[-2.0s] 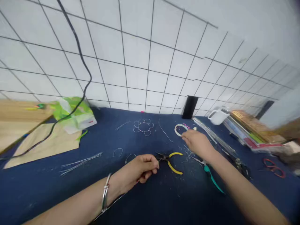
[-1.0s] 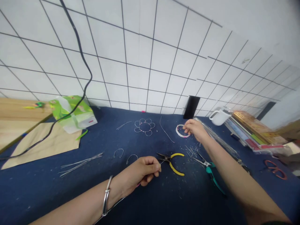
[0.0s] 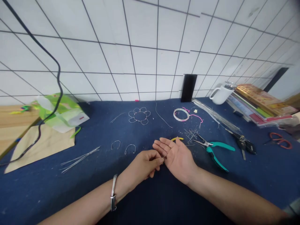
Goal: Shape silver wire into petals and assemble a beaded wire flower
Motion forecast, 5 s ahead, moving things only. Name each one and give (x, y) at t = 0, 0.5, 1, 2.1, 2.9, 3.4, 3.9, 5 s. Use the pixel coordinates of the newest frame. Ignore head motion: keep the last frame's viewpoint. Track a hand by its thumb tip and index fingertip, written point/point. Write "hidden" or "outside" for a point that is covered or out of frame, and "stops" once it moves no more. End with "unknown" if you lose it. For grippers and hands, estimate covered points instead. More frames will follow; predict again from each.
left hand: (164, 158)/(159, 166) (164, 158)/(161, 168) (164, 158)/(161, 168) (165, 158)/(161, 168) (164, 158)/(161, 167) (164, 158)/(161, 167) (165, 158)/(161, 167) (162, 154)/(162, 160)

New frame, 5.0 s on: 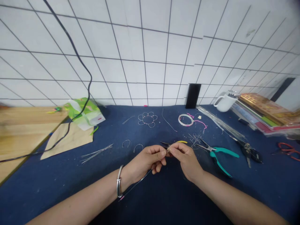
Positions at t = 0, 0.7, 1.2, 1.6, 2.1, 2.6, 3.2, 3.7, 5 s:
silver wire with pink beads: (142, 179) (140, 167) (166, 132) (164, 127) (158, 119) (149, 117) (151, 121) (152, 124) (150, 136)
left hand: (167, 151)/(166, 158) (157, 149)/(161, 154) (149, 135)/(154, 128) (143, 131)/(148, 122) (131, 121)/(134, 116) (123, 116)/(126, 113) (129, 122)/(133, 117) (133, 126)/(134, 122) (127, 120)/(128, 127)
right hand: (172, 148)/(170, 151) (175, 141)/(173, 141) (195, 129)/(194, 128) (194, 123)/(193, 123) (186, 111)/(183, 108) (179, 113)/(173, 110) (177, 117)/(172, 115) (175, 118)/(173, 117) (177, 116)/(173, 118)

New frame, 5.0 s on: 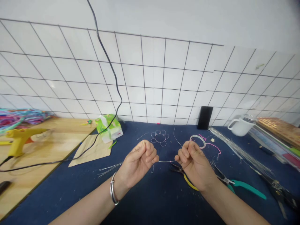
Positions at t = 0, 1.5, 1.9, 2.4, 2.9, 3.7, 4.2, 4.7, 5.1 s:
silver wire with pink beads: (166, 162) (167, 176) (167, 178) (168, 167) (167, 163) hidden hidden hidden hidden
left hand: (147, 143)/(148, 151) (164, 166)/(166, 174) (165, 170)/(166, 177) (163, 160)/(166, 168) (164, 161)/(166, 163) (164, 167)/(169, 167) (161, 165)/(161, 163) (155, 166)/(160, 163) (153, 161)/(159, 161)
right hand: (191, 144)/(188, 146) (170, 169)/(170, 173) (170, 170)/(169, 175) (173, 160)/(172, 164) (174, 159)/(172, 162) (167, 163)/(165, 168) (166, 163)/(162, 167) (164, 164)/(162, 167) (163, 163)/(163, 168)

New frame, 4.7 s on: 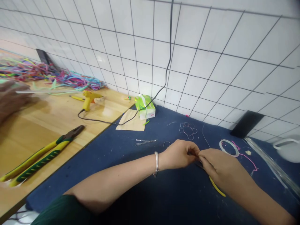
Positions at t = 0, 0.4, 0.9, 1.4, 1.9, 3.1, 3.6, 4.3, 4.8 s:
silver wire with pink beads: hidden hidden (194, 163) (197, 164) (200, 158) (201, 170) (202, 173) (202, 167) (199, 172)
left hand: (194, 158)/(199, 158) (192, 153)/(197, 155) (197, 152)/(199, 156) (200, 150)/(200, 151) (198, 146)/(198, 149) (200, 154)/(199, 154) (201, 155)/(198, 154) (200, 155)/(199, 157) (202, 157)/(198, 160)
right hand: (205, 160)/(201, 162) (203, 159)/(202, 163) (201, 153)/(199, 154) (204, 155)/(197, 148) (212, 149)/(206, 148) (206, 160)/(201, 152) (205, 162)/(200, 153) (207, 162)/(206, 165) (204, 162)/(204, 167)

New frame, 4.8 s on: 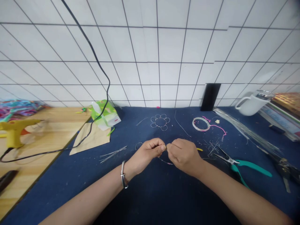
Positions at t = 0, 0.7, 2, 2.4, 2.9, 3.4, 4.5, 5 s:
silver wire with pink beads: (167, 162) (164, 162) hidden hidden (169, 155) (174, 157) (168, 158) (167, 159)
left hand: (166, 146)/(164, 151) (164, 143)/(165, 149) (166, 147)/(166, 150) (164, 149)/(163, 152) (159, 139)/(160, 140) (166, 147)/(168, 146) (165, 146)/(164, 147) (165, 147)/(166, 149)
right hand: (170, 150)/(173, 155) (169, 147)/(165, 150) (170, 147)/(166, 150) (170, 148)/(168, 152) (177, 136)/(174, 138) (176, 137)/(173, 139) (170, 146)/(166, 149) (170, 148)/(165, 149)

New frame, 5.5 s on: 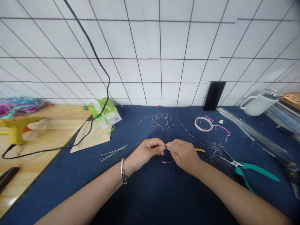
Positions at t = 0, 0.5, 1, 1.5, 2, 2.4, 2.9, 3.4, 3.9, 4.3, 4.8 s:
silver wire with pink beads: (167, 159) (166, 160) (166, 158) (165, 158) (166, 159) (164, 162) (166, 164) (166, 166) (168, 161) (170, 167) (169, 167)
small yellow-handled pliers: (199, 150) (199, 150) (199, 150) (199, 150) (199, 150) (199, 150) (199, 150) (199, 150) (194, 157) (191, 161) (187, 150)
left hand: (165, 147)/(167, 150) (163, 149)/(166, 150) (161, 147)/(166, 150) (163, 149)/(166, 147) (163, 151)/(165, 148) (163, 149)/(163, 152) (163, 148)/(164, 154) (162, 149)/(162, 155) (163, 150)/(163, 154) (165, 155)/(167, 158) (167, 155)/(170, 159)
right hand: (171, 148)/(166, 149) (170, 150)/(166, 148) (169, 148)/(166, 149) (169, 148)/(166, 150) (168, 149)/(166, 151) (168, 150)/(167, 152) (168, 151)/(167, 152) (169, 152)/(169, 157) (177, 154)/(178, 150) (196, 169)/(193, 153) (188, 154)/(188, 151)

